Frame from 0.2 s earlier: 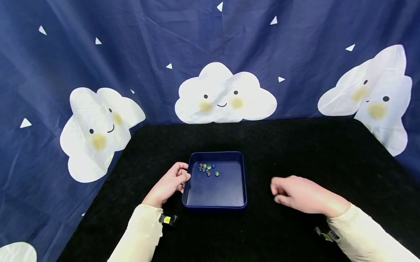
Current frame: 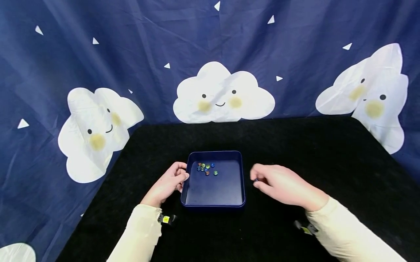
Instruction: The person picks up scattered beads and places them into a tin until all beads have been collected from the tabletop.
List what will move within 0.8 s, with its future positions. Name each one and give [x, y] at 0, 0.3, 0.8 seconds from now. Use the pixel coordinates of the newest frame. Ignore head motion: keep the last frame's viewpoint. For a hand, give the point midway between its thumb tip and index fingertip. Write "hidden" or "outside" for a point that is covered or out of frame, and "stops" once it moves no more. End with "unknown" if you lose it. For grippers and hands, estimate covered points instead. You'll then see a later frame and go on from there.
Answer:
small dark blue bead: [256, 180] [229, 181] [222, 181]
right hand: [254, 185] [227, 183] [221, 182]

